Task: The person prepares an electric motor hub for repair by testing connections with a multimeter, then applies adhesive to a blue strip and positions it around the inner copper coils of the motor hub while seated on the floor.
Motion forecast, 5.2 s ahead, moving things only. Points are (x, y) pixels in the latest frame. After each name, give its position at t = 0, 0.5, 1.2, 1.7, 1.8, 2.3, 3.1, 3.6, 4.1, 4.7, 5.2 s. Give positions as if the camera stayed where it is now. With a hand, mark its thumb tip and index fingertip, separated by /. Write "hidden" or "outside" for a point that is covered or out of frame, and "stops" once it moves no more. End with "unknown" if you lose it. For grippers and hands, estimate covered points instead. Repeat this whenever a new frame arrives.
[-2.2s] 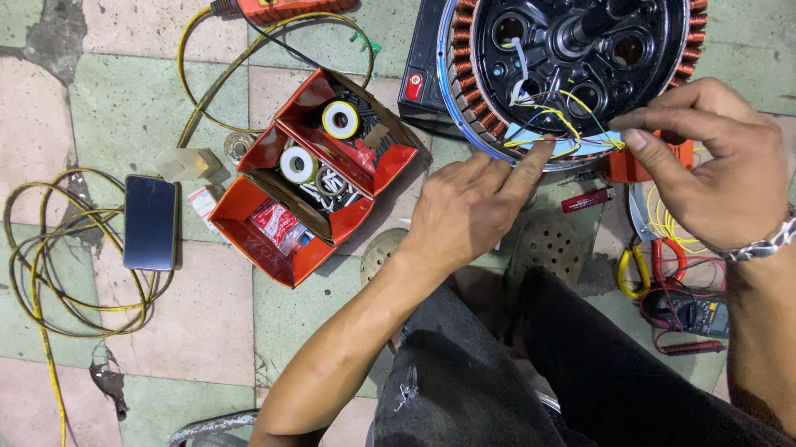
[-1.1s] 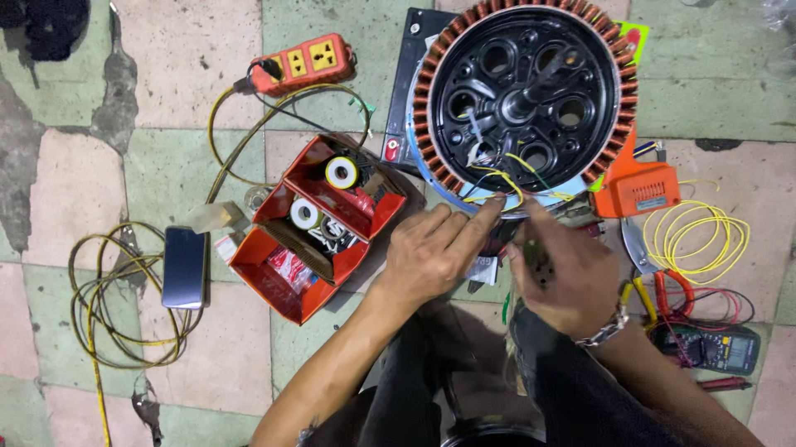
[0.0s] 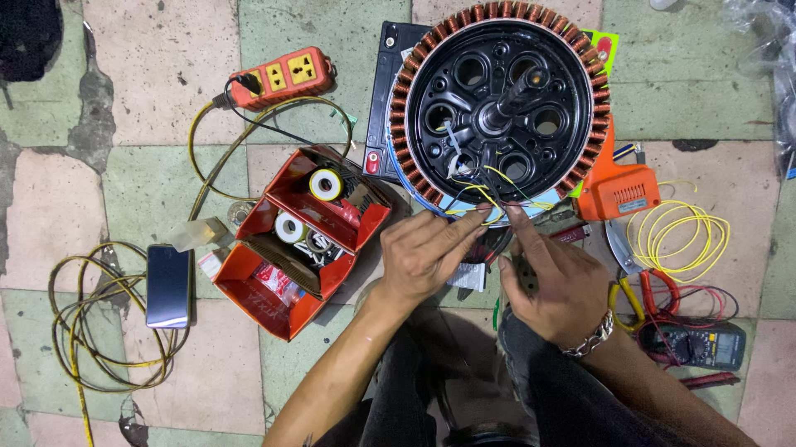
left hand: (479, 228)/(484, 201) (464, 231)/(457, 212) (459, 224)/(453, 192) (461, 225)/(454, 192) (459, 229)/(448, 192) (480, 251)/(469, 216) (455, 251)/(462, 232) (437, 229)/(451, 197) (449, 230)/(436, 209) (463, 217)/(456, 206) (476, 234)/(467, 214)
right hand: (503, 261)/(517, 200) (506, 254)/(513, 204) (502, 258)/(511, 203) (489, 263)/(491, 211) (488, 260)/(490, 209) (490, 259)/(494, 206) (510, 266)/(525, 203) (513, 250)/(513, 210) (508, 252)/(511, 209) (493, 248)/(513, 209) (500, 240)/(513, 208)

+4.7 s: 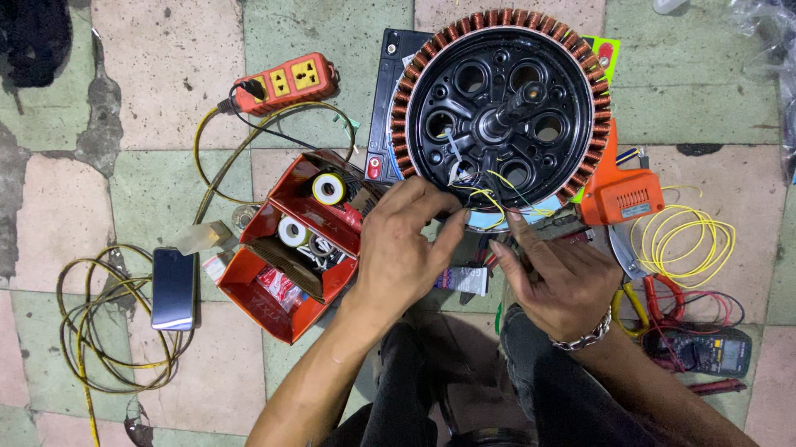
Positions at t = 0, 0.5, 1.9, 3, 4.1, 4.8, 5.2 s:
light blue insulating strip: (502, 219) (506, 219) (511, 219) (496, 227) (492, 227) (487, 229) (498, 227)
left hand: (462, 218)/(455, 206) (475, 234)/(466, 214) (482, 222)/(506, 192) (459, 205)/(453, 163) (469, 197)/(469, 184) (476, 197)/(492, 177) (475, 196)/(484, 188)
right hand: (494, 248)/(513, 209) (500, 241)/(513, 208) (512, 243)/(522, 225) (502, 266)/(494, 214) (487, 259)/(488, 210) (489, 259)/(487, 211) (515, 254)/(507, 210)

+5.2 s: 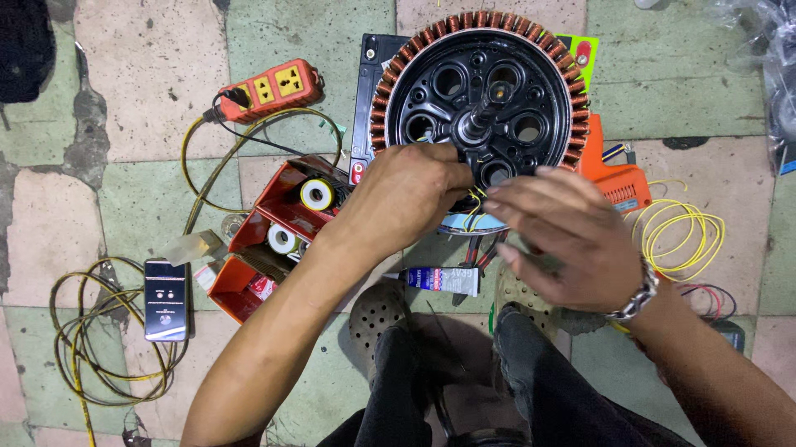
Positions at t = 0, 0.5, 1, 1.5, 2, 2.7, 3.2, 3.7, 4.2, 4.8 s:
left hand: (460, 193)/(469, 186) (456, 203)/(471, 185) (453, 220)/(468, 182) (442, 207)/(431, 170) (227, 325)/(215, 323) (210, 333)/(176, 341) (214, 323)/(172, 333) (215, 321)/(170, 336) (195, 289)/(151, 279) (294, 286)/(286, 283)
right hand: (500, 251)/(490, 207) (492, 249)/(481, 211) (487, 245)/(481, 212) (475, 228)/(474, 212) (447, 298)/(440, 284) (444, 299)/(437, 286) (449, 300)/(440, 287) (447, 301)/(440, 287) (447, 301)/(439, 285) (518, 278)/(521, 270)

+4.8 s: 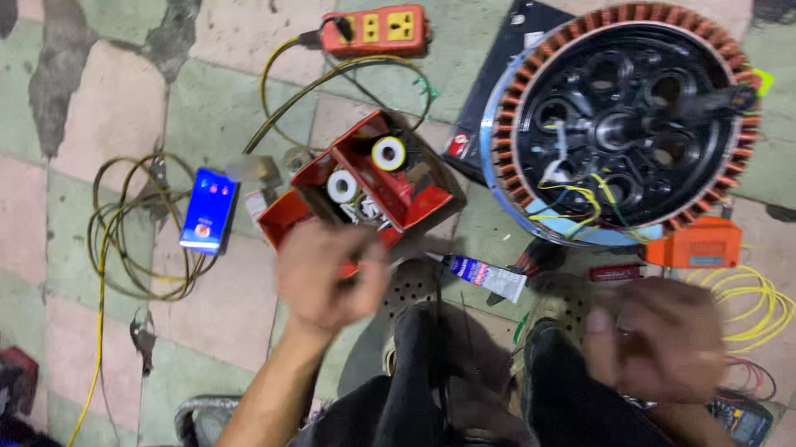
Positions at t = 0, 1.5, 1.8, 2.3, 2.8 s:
bunch of thin yellow and green motor wires: (585, 199) (603, 216) (606, 214) (639, 231) hidden
left hand: (371, 240)/(368, 236) (576, 247)/(603, 209) (579, 245)/(602, 208) (596, 248)/(641, 210) unknown
right hand: (601, 303)/(611, 297) (598, 244)/(611, 223) (604, 242)/(613, 223) (631, 255)/(658, 217) unknown

